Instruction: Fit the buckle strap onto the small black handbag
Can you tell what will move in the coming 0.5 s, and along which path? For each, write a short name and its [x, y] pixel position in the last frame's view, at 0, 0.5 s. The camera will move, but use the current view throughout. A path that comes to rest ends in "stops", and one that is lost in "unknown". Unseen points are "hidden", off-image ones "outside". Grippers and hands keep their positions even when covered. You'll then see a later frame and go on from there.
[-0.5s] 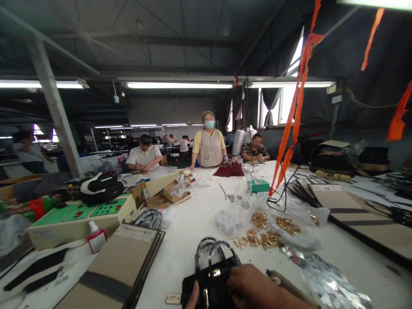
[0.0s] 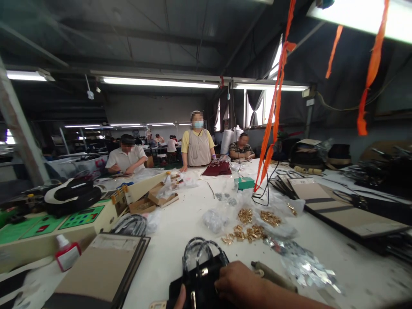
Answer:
small black handbag: [202, 284] [206, 304]

